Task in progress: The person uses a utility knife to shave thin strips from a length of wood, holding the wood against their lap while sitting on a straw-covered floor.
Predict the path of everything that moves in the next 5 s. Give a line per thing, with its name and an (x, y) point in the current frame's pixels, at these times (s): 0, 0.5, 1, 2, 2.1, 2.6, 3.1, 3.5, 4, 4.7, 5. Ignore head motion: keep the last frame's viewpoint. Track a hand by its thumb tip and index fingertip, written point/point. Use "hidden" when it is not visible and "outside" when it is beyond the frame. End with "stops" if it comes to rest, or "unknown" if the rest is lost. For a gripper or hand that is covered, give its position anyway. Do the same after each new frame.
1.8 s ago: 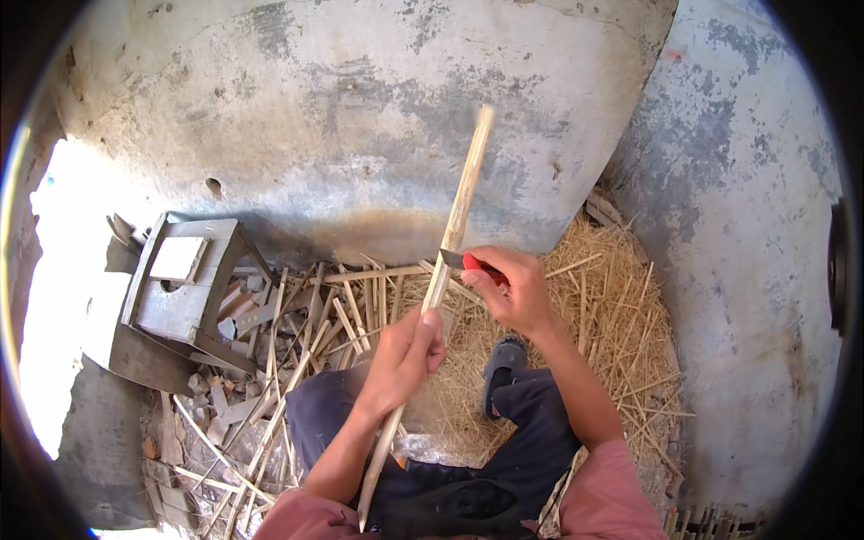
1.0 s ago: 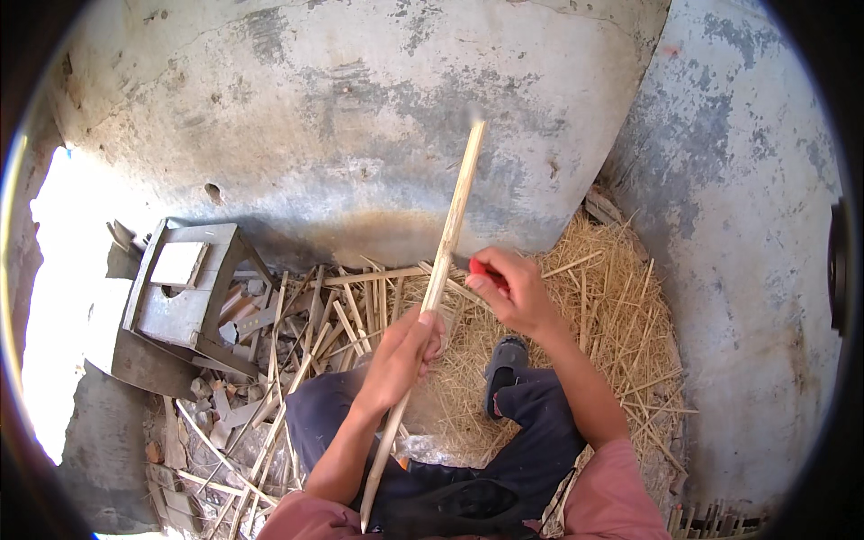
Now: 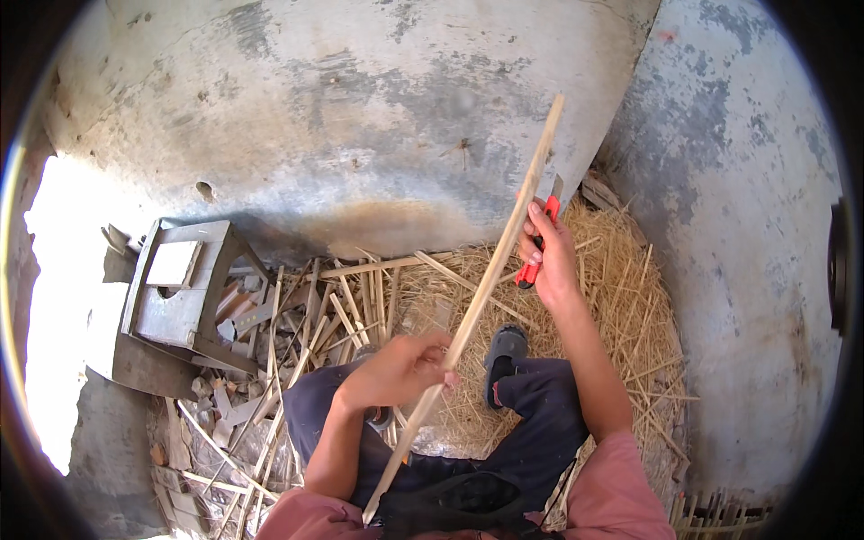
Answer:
long pale bamboo strip: (489, 281) (221, 300) (423, 241) (480, 244) (480, 237) (530, 209) (550, 185) (502, 171) (436, 159) (446, 160) (449, 160)
red utility knife: (541, 238) (528, 245) (529, 256) (536, 246) (530, 245) (577, 228) (578, 224) (531, 240) (465, 303) stops
left hand: (451, 380)/(456, 351) (180, 279)/(167, 255) (379, 270)/(368, 277) (427, 336)/(433, 346) (442, 325)/(449, 331) (473, 327)/(480, 330) (483, 347)/(483, 333) (476, 328)/(467, 309) (459, 316)/(428, 278) (450, 310)/(428, 281) (450, 308)/(430, 283)
right hand: (535, 206)/(521, 201) (505, 236)/(500, 239) (522, 222)/(491, 229) (497, 241)/(489, 217) (493, 240)/(485, 211) (547, 203)/(551, 174) (542, 203)/(540, 180) (512, 238)/(512, 220) (456, 315)/(457, 295) (451, 316)/(455, 300) (449, 316)/(454, 298)

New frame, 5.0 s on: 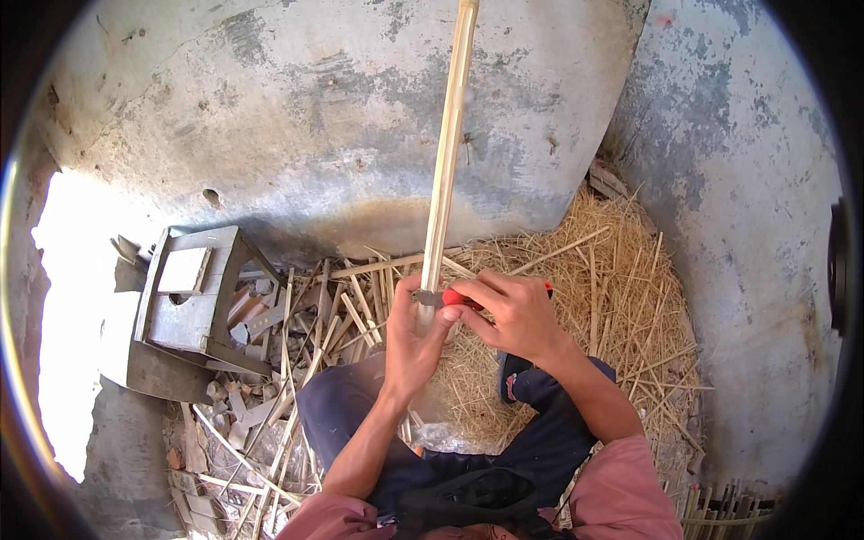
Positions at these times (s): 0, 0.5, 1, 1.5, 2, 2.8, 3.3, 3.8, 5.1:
long pale bamboo strip: (447, 155) (447, 154) (475, 158) (495, 159) (484, 159) (501, 165) (497, 171) (514, 177) (442, 166)
red utility knife: (471, 297) (470, 293) (485, 265) (507, 243) (500, 237) (538, 186) (524, 215) (536, 218) (478, 298)
left hand: (455, 303)/(435, 279) (455, 302)/(442, 297) (460, 307)/(449, 306) (454, 312)/(454, 320) (437, 326)/(433, 340) (432, 359)/(428, 361) (442, 364)/(438, 362) (460, 335)/(456, 319) (461, 327)/(440, 298)
right hand: (454, 312)/(459, 293) (449, 311)/(456, 286) (468, 277)/(477, 256) (490, 255)/(499, 233) (482, 248)/(489, 229) (519, 189)/(528, 175) (485, 215)/(485, 215) (496, 212)/(494, 209) (455, 315)/(462, 278)

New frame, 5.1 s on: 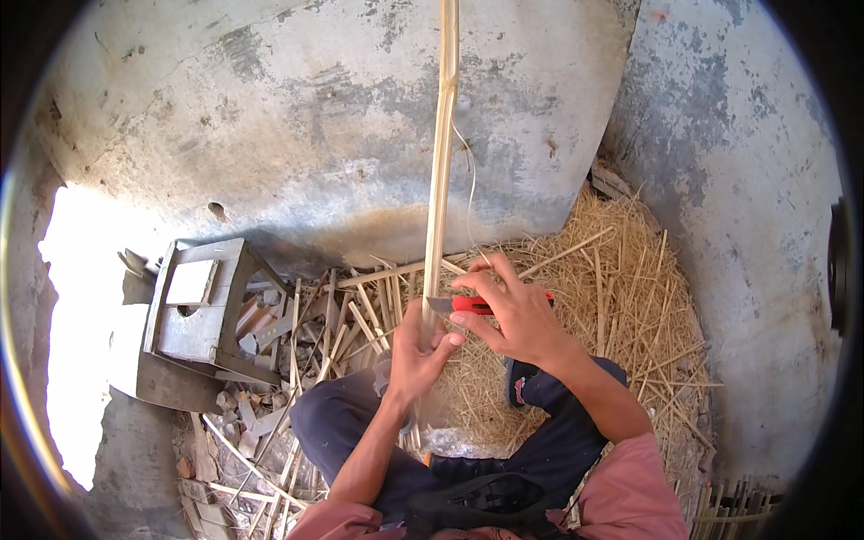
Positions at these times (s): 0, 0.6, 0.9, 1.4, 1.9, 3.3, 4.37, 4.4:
long pale bamboo strip: (440, 175) (461, 166) (467, 165) (472, 162) (480, 167) (483, 213) (451, 205) (450, 205)
red utility knife: (479, 304) (477, 299) (478, 296) (484, 286) (492, 271) (492, 280) (477, 305) (477, 307)
left hand: (464, 333)/(443, 305) (454, 322)/(445, 310) (447, 317)/(446, 317) (445, 321)/(448, 323) (445, 328)/(443, 334) (455, 331)/(461, 322) (453, 325)/(440, 311) (454, 325)/(440, 312)
right hand: (457, 321)/(463, 285) (455, 313)/(463, 295) (454, 312)/(464, 293) (461, 301)/(469, 281) (468, 282)/(476, 265) (461, 286)/(468, 276) (464, 317)/(468, 297) (460, 321)/(464, 302)

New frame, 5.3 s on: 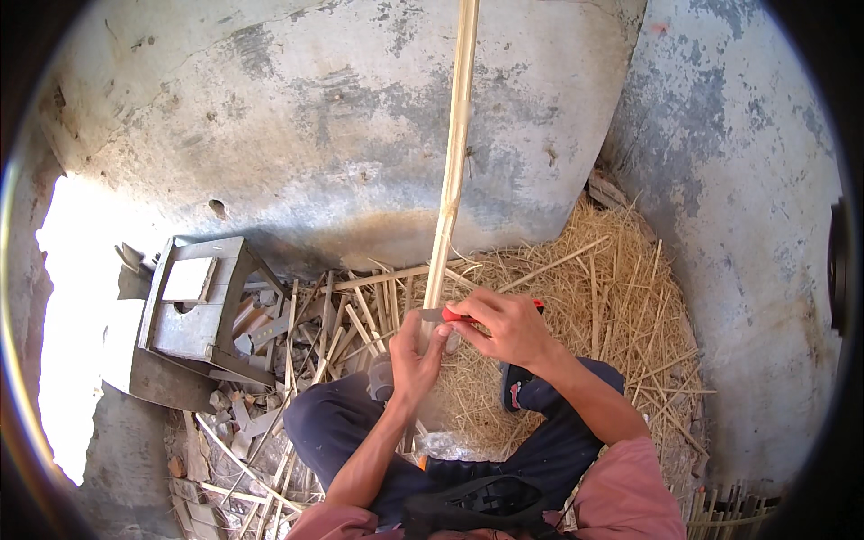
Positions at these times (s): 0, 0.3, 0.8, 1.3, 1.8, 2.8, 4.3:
long pale bamboo strip: (448, 209) (447, 209) (451, 209) (459, 211) (467, 215) (467, 215) (479, 224)
red utility knife: (471, 312) (470, 313) (475, 304) (481, 290) (493, 273) (495, 254) (521, 269)
left hand: (446, 324)/(437, 325) (445, 322)/(437, 322) (448, 323)/(441, 315) (444, 321)/(445, 321) (447, 326)/(449, 325) (447, 323)/(447, 326) (455, 327)/(462, 330)
right hand: (454, 327)/(453, 309) (454, 324)/(454, 311) (456, 316)/(461, 303) (463, 302)/(468, 289) (473, 281)/(481, 265) (477, 260)/(483, 242) (506, 252)/(485, 253)

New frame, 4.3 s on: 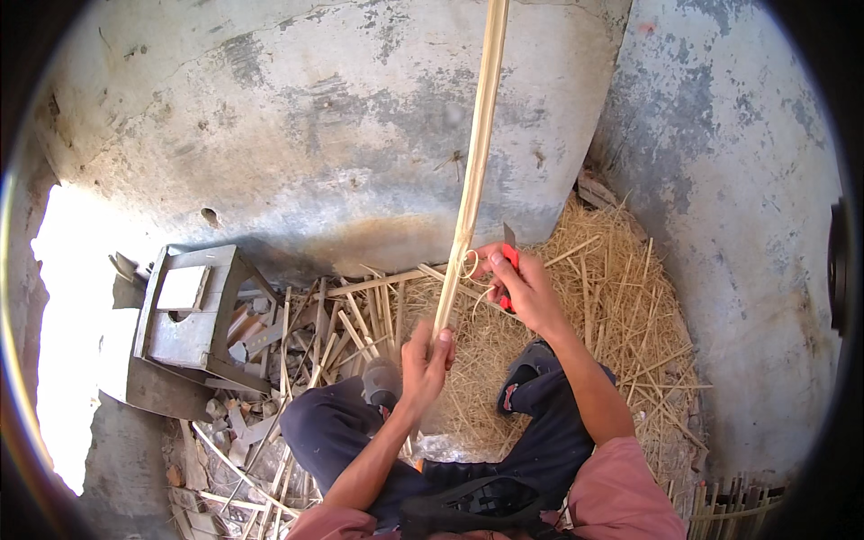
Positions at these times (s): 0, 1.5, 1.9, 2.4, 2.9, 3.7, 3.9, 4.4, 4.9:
long pale bamboo strip: (466, 227) (473, 227) (481, 228) (490, 228) (478, 228) (467, 237) (448, 239) (440, 249) (442, 252)
red utility knife: (508, 270) (518, 273) (525, 267) (527, 268) (556, 248) (511, 272) (512, 270) (482, 291) (475, 294)
left hand: (445, 329)/(452, 332) (448, 328)/(454, 330) (455, 329)/(461, 333) (456, 328)/(463, 336) (453, 330)/(461, 337) (464, 294)/(469, 285) (451, 294)/(459, 281) (456, 303)/(445, 284) (450, 305)/(437, 291)
right hand: (492, 253)/(472, 256) (477, 270)/(481, 268) (488, 260)/(489, 260) (500, 250)/(497, 251) (529, 231)/(530, 209) (474, 271)/(474, 251) (488, 277)/(488, 249) (468, 303)/(463, 278) (464, 308)/(453, 273)

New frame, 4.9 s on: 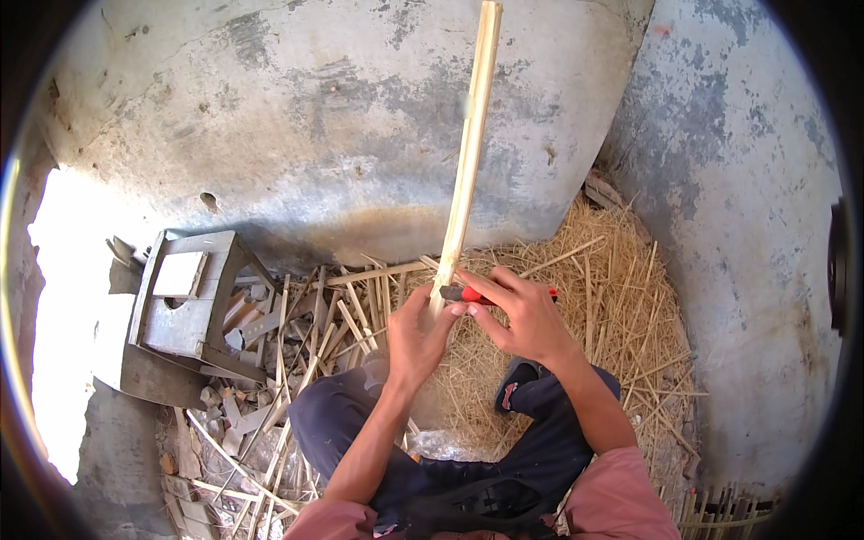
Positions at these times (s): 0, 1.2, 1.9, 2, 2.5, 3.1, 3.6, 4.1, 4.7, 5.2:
long pale bamboo strip: (452, 248) (449, 248) (440, 248) (441, 248) (439, 249) (435, 249) (423, 250) (427, 252) (452, 253) (450, 253)
red utility knife: (486, 294) (475, 304) (473, 304) (473, 304) (470, 302) (468, 297) (464, 291) (494, 270) (472, 300) (470, 301)
left hand: (458, 304)/(445, 288) (457, 306)/(441, 296) (451, 306)/(438, 296) (450, 306)/(438, 299) (449, 300)/(435, 296) (449, 295)/(438, 295) (447, 291)/(442, 297) (452, 294)/(439, 305) (462, 307)/(452, 303) (460, 304)/(447, 307)
right hand: (474, 308)/(464, 272) (473, 307)/(465, 292) (473, 305)/(463, 290) (474, 307)/(464, 290) (471, 306)/(461, 287) (466, 296)/(458, 280) (461, 290)/(454, 275) (489, 271)/(480, 267) (463, 300)/(462, 291) (463, 300)/(460, 294)

